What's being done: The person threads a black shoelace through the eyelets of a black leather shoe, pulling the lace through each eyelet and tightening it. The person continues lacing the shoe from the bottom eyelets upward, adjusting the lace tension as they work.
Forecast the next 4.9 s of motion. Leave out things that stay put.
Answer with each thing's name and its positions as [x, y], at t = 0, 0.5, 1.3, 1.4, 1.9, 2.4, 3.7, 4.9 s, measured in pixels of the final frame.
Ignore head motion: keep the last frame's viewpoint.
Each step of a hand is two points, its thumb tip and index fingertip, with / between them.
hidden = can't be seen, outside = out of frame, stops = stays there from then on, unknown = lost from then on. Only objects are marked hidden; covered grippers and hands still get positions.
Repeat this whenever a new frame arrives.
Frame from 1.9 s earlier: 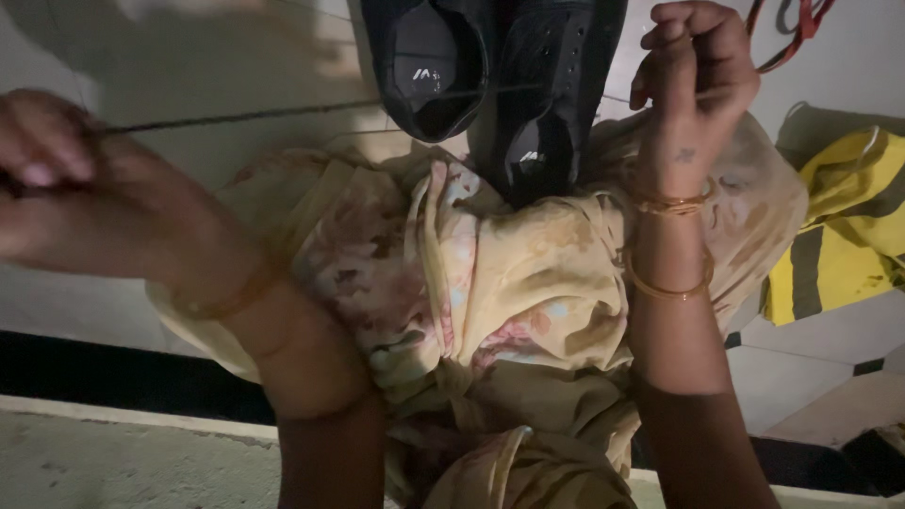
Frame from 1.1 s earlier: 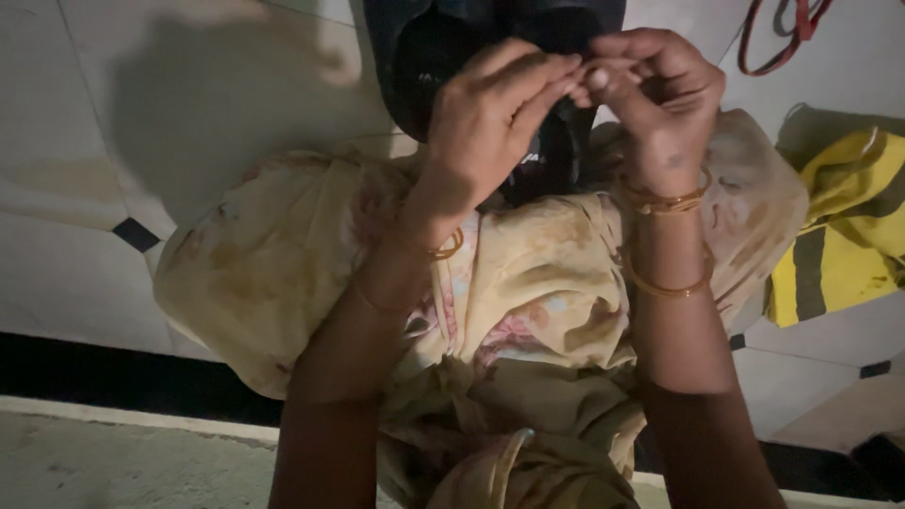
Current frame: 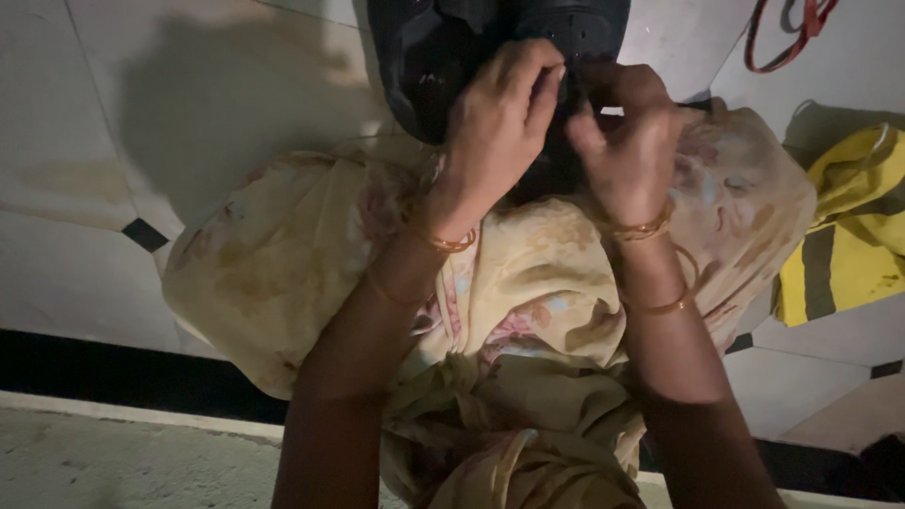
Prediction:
black shoelace: [570, 68] [579, 80] [582, 82] [583, 81] [580, 80] [579, 82] [574, 77] hidden
black leather shoe: [568, 78] [568, 81] [569, 86] [569, 86] [568, 85] [567, 88] [566, 83] [548, 84]
left hand: [557, 73]/[551, 60] [561, 91]/[550, 86] [552, 91]/[562, 65] [552, 91]/[559, 68] [553, 91]/[556, 70] [554, 88]/[554, 72] [557, 77]/[555, 72] [535, 63]/[533, 53]
right hand: [577, 104]/[591, 69] [601, 97]/[591, 78] [606, 88]/[591, 76] [604, 88]/[589, 78] [603, 87]/[589, 73] [602, 90]/[588, 74] [582, 77]/[592, 70] unknown

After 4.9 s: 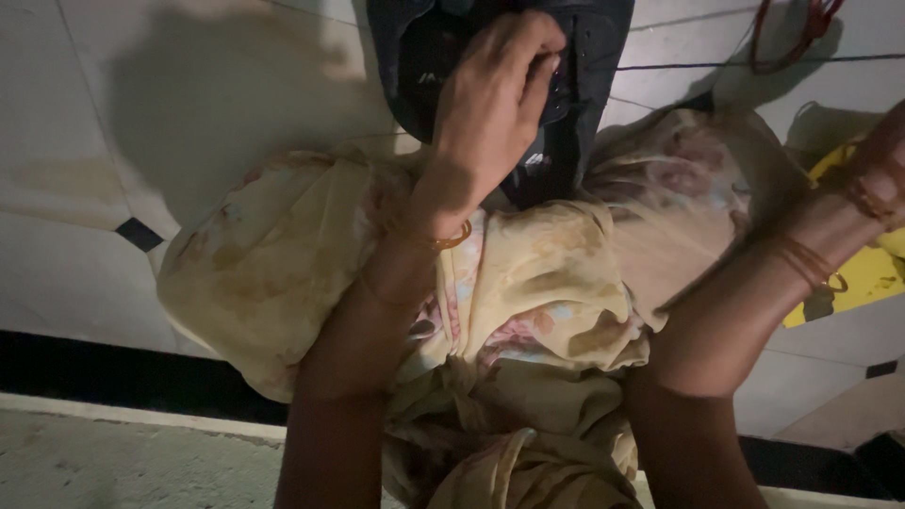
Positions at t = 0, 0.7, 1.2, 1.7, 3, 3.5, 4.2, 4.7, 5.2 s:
black shoelace: hidden [716, 53] [682, 62] [602, 61] [567, 77] [560, 69] [552, 62] [555, 67] [564, 69]
left hand: [552, 58]/[551, 47] [568, 125]/[554, 49] [557, 113]/[550, 46] [551, 112]/[570, 77] [553, 86]/[548, 75] [553, 80]/[534, 67] [539, 71]/[537, 61] [543, 72]/[544, 60] [551, 75]/[557, 59]

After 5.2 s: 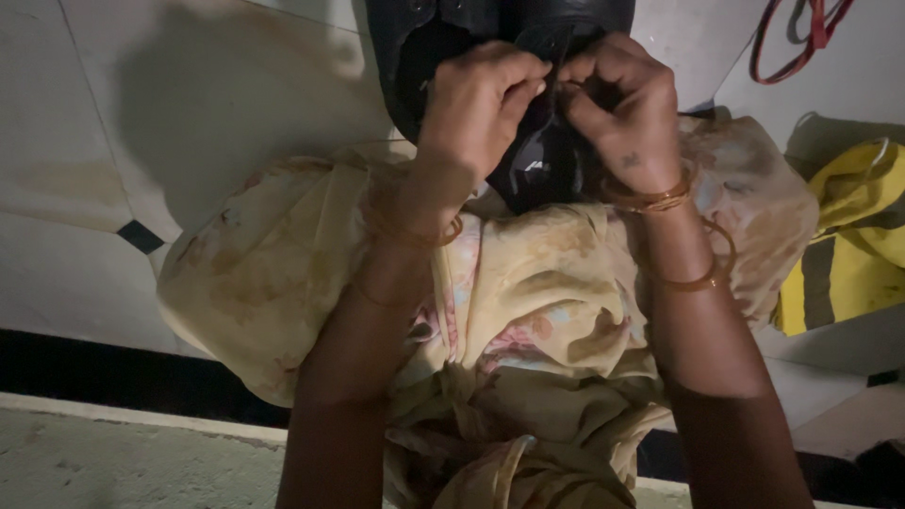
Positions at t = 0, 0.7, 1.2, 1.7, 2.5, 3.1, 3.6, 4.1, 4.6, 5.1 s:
black shoelace: [553, 73] [527, 66] [397, 86] [532, 71] [590, 72] [599, 74] [657, 34] [608, 70] [561, 57] [575, 73]
left hand: [540, 80]/[545, 64] [468, 34]/[474, 21] [182, 79]/[165, 35] [460, 32]/outside [574, 78]/[578, 56] [578, 85]/[579, 60] [554, 78]/[551, 54] [591, 87]/[604, 38] [547, 61]/[550, 40] [559, 73]/[563, 59]
right hand: [566, 91]/[571, 82] [592, 78]/[597, 69] [640, 60]/[625, 51] [604, 88]/[581, 71] [599, 80]/[611, 61] [622, 68]/[628, 62] [818, 44]/[779, 24] [604, 74]/[614, 64] [557, 131]/[588, 66] [570, 108]/[589, 67]

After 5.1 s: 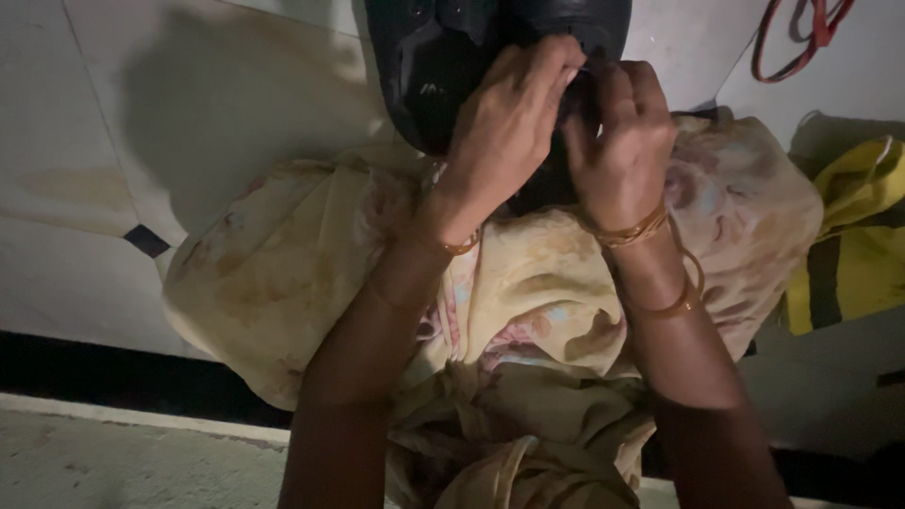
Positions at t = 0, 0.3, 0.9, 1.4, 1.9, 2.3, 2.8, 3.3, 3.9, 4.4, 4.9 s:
black shoelace: [584, 69] [583, 68] [577, 70] [577, 76] [585, 84] [592, 86] [593, 76] [584, 56] [678, 34] [683, 44] [646, 54]
left hand: [568, 69]/[571, 56] [564, 66]/[565, 58] [564, 65]/[555, 57] [564, 66]/[558, 54] [563, 70]/[559, 53] [570, 69]/[564, 51] [565, 60]/[565, 49] [561, 64]/[558, 27] [556, 56]/[561, 21] [558, 127]/[556, 50] [546, 118]/[538, 38]
right hand: [577, 106]/[598, 64] [587, 101]/[605, 70] [592, 102]/[597, 65] [593, 101]/[595, 67] [597, 90]/[594, 62] [597, 92]/[596, 66] [605, 97]/[606, 62] [598, 61]/[606, 59] [879, 6]/[838, 21] outside [729, 23]/[726, 26]

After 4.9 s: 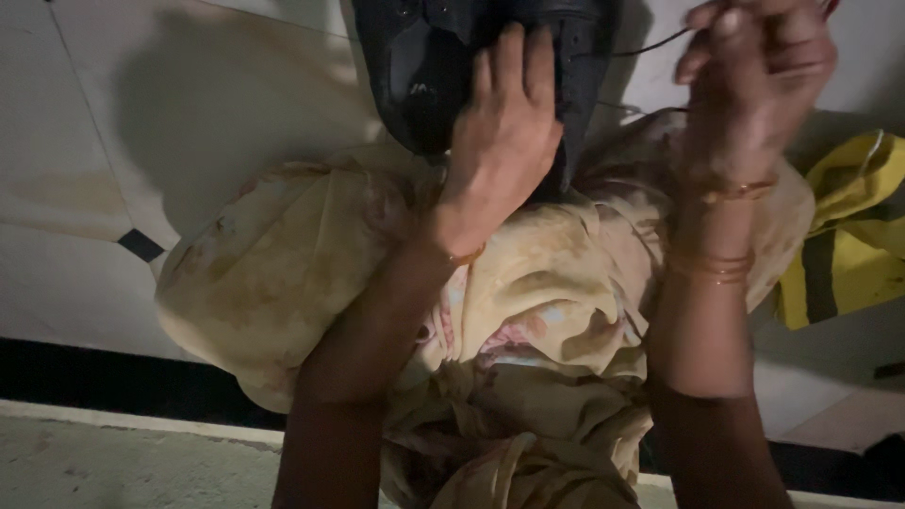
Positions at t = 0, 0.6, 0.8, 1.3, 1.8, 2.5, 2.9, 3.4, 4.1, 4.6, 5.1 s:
black shoelace: [648, 48] [568, 50] [573, 48] [579, 56] [560, 46] [565, 52] [560, 54] [566, 60] [581, 65] [578, 63] [564, 50]
left hand: [546, 114]/[538, 31] [530, 79]/[537, 29] [542, 96]/[541, 30] [550, 103]/[542, 40] [557, 61]/[541, 44] [548, 69]/[545, 47] [545, 73]/[547, 44] [555, 75]/[547, 65] [554, 141]/[558, 93] [575, 70]/[545, 52] [549, 55]/[550, 37]
right hand: [733, 17]/[730, 20] [590, 62]/[588, 57] [594, 54]/[595, 52] [606, 58]/[608, 53] [599, 58]/[601, 52] [574, 67]/[596, 58] [571, 70]/[587, 65] [579, 69]/[588, 65] [592, 71]/[594, 64] [578, 72]/[581, 70] [568, 67]/[581, 67]

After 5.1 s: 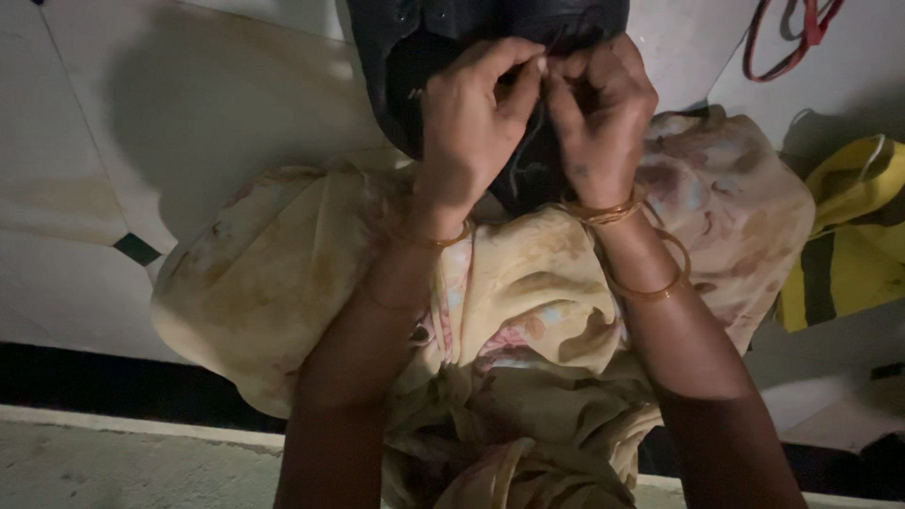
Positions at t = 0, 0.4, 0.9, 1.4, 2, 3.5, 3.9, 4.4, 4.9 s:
black shoelace: [547, 57] [546, 68] [529, 57] [536, 64] [578, 35] [566, 62] stops
left hand: [532, 61]/[533, 44] [522, 71]/[531, 61] [434, 37]/[430, 15] [453, 37]/[439, 17] [545, 56]/[549, 31] [547, 59]/[548, 44] [540, 70]/[538, 50] [537, 66]/[541, 38] [543, 65]/[545, 40]
right hand: [552, 72]/[564, 72] [558, 73]/[564, 68] [600, 78]/[607, 72] [593, 68]/[589, 58] [598, 61]/[595, 39] [575, 106]/[585, 60] [576, 105]/[584, 53] [572, 108]/[579, 63] [582, 107]/[580, 57]

